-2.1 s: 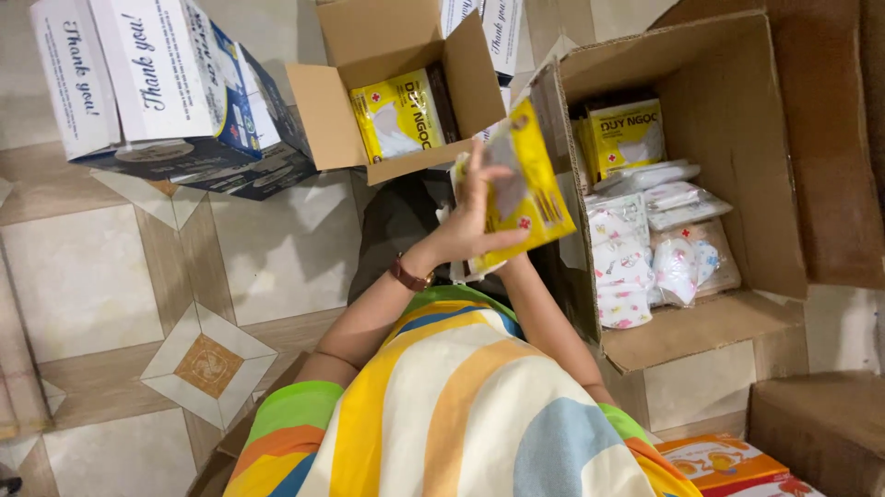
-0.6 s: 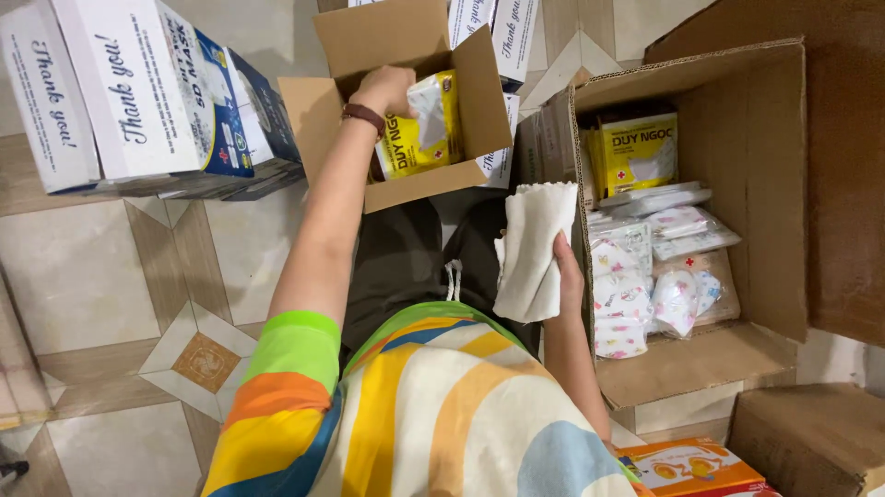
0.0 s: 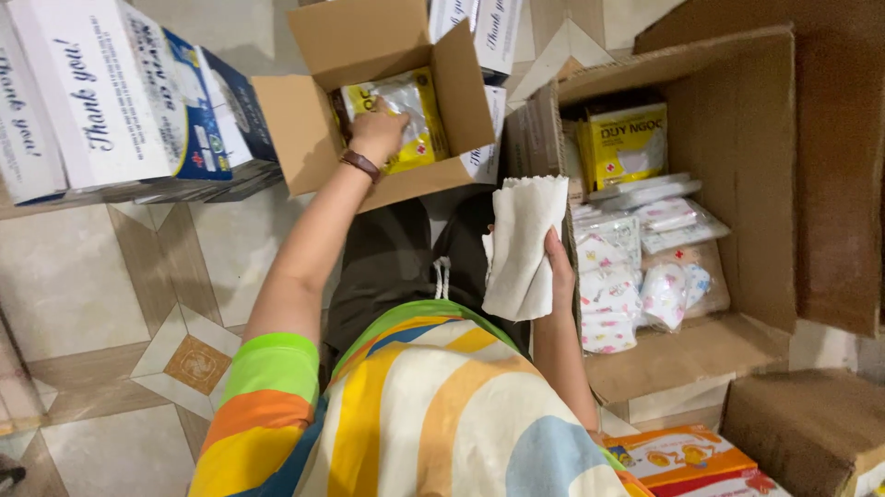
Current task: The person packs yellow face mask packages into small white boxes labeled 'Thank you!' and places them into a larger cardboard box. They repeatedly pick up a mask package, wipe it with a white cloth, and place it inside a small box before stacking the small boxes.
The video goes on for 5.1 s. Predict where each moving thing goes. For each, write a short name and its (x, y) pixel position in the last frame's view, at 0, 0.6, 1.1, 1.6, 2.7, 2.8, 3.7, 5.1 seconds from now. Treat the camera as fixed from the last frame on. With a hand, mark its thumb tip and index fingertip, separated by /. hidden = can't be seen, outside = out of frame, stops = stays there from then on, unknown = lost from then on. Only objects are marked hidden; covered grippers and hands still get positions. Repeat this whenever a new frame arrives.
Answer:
white cloth: (524, 248) (663, 285) (667, 276) (669, 278) (558, 214) (506, 219) (499, 186) (551, 210)
yellow face mask package: (398, 120) (376, 104) stops
yellow face mask package: (625, 144) (625, 144) (628, 127) (641, 127) (541, 182) (517, 175) (435, 178) (433, 184)
left hand: (398, 127)/(407, 118) (707, 119)/(708, 104) (612, 135)/(605, 137) (618, 142)/(607, 146) (499, 168)/(539, 162) (475, 164)/(514, 161) (448, 179)/(480, 151) (395, 175)/(448, 166)
right hand: (554, 231)/(521, 209) (703, 304)/(692, 260) (705, 290)/(683, 252) (710, 291)/(684, 252) (535, 243)/(569, 213) (490, 250)/(517, 218) (475, 208)/(503, 176) (534, 228)/(547, 200)

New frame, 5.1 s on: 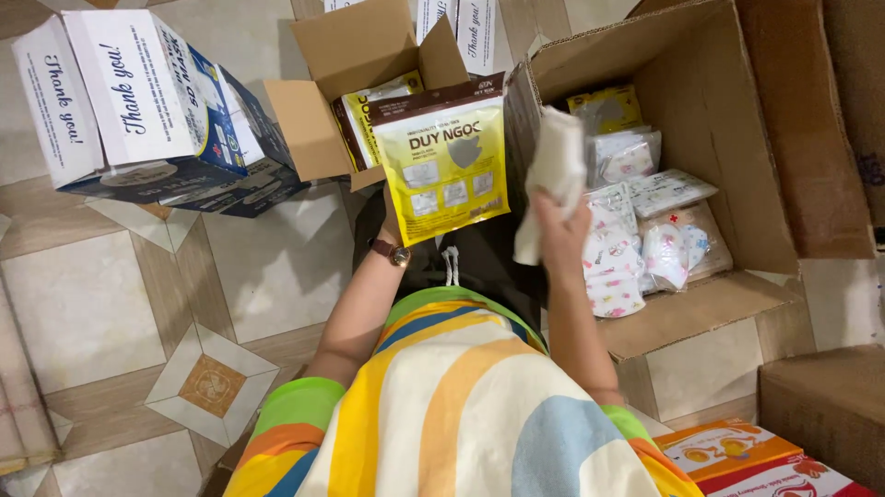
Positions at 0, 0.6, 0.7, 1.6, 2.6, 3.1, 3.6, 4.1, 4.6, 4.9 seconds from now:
white cloth: (552, 179) (402, 195) (400, 181) (473, 240) (518, 208) (578, 215) (664, 263) (652, 262) stops
yellow face mask package: (442, 160) (436, 147) (437, 143) (506, 141) (381, 123) (362, 120) (377, 116) stops
left hand: (407, 158)/(455, 147) (404, 170)/(441, 151) (404, 185)/(429, 148) (467, 198)/(486, 140) (394, 143)/(405, 122) (425, 126)/(428, 110) (673, 83)/(677, 72) (576, 128)/(572, 133) (594, 129)/(588, 141) (601, 130)/(591, 141)
right hand: (538, 196)/(548, 173) (388, 236)/(378, 192) (391, 216)/(382, 171) (494, 186)/(480, 175) (542, 192)/(518, 184) (615, 199)/(584, 177) (705, 269)/(682, 237) (688, 264)/(657, 239) stops

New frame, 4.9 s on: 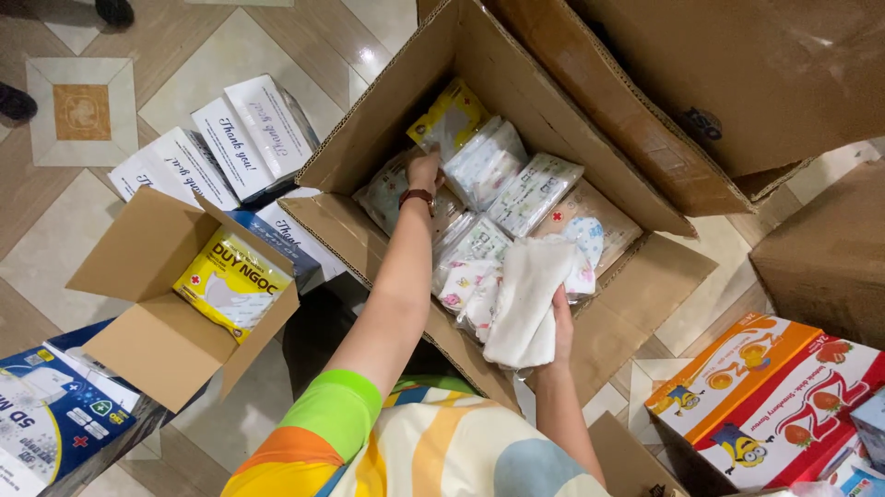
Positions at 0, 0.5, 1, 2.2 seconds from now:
white cloth: (528, 301) (538, 315) (359, 349) (306, 366)
yellow face mask package: (449, 120) (450, 120) (345, 355) (261, 395)
left hand: (438, 141)/(439, 154) (435, 127)/(429, 124) (291, 378)/(341, 322) (209, 414)/(228, 360)
right hand: (562, 286)/(528, 267) (577, 309)/(538, 276) (362, 385)/(363, 344) (304, 380)/(298, 343)

